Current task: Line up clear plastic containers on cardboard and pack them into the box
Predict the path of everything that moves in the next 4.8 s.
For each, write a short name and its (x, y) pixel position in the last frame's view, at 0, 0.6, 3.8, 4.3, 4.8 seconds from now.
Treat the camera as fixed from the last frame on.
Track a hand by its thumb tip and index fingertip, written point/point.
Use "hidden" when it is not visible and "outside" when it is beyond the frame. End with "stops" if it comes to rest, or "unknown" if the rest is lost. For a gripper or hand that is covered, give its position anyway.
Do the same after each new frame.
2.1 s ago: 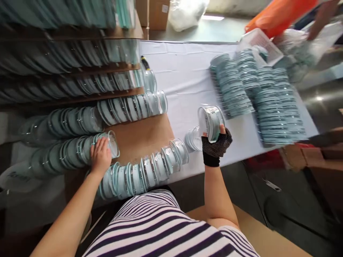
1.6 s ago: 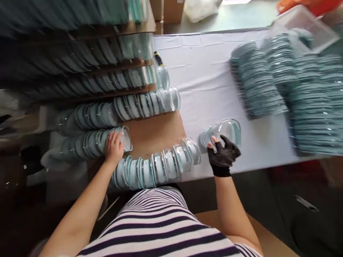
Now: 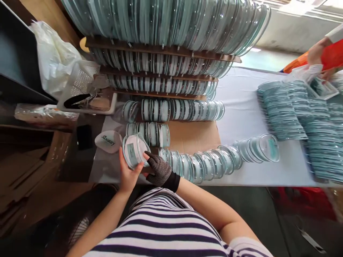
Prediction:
clear plastic container with label: (136, 151) (164, 132) hidden hidden hidden
clear plastic container with label: hidden hidden (285, 137) (285, 147) (284, 148)
left hand: (142, 161)/(120, 147) (150, 158)/(145, 146) unknown
right hand: (144, 177)/(143, 155) (162, 138)/(169, 124) (270, 140)/(287, 136) (262, 150)/(280, 144) (149, 137)/(152, 127)

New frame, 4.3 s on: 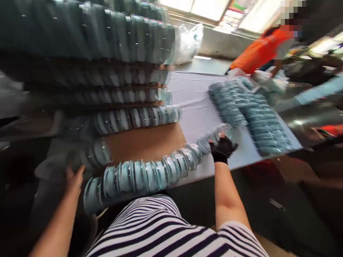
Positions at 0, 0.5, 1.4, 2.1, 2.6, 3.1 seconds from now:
clear plastic container with label: hidden (109, 149) (117, 144) (115, 144) (121, 135) hidden
clear plastic container with label: hidden (97, 152) hidden (72, 151) (104, 147) (89, 144)
right hand: (213, 141)/(223, 133) (106, 150)/(112, 139) (120, 144)/(126, 140) (123, 156)/(129, 147) (122, 147)/(128, 138) unknown

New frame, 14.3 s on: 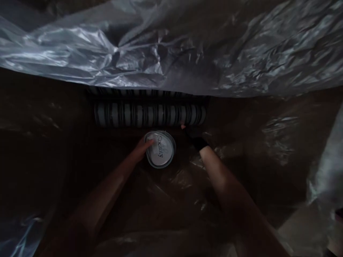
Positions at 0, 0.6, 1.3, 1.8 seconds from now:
clear plastic container with label: (160, 149) (141, 149) (140, 148) (137, 149)
left hand: (154, 140)/(155, 134) (139, 140)/(136, 133) (137, 139)/(136, 137) (133, 139)/(134, 137)
right hand: (186, 125)/(183, 121) (176, 120)/(176, 111) (149, 124)/(148, 111) (132, 115)/(131, 106)

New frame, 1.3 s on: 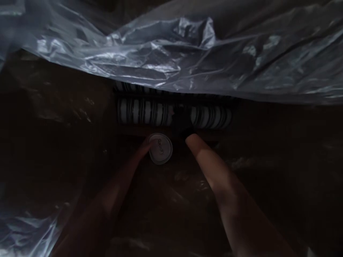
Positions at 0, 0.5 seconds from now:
right hand: (171, 124)/(170, 111) (155, 115)/(154, 106)

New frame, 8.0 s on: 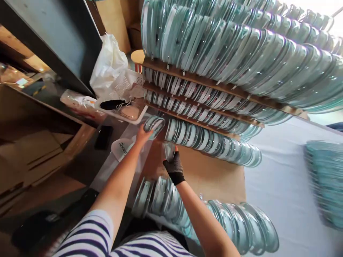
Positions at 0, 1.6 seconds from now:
clear plastic container with label: (168, 151) (157, 155)
right hand: (164, 159)/(175, 146) (170, 156)/(168, 155)

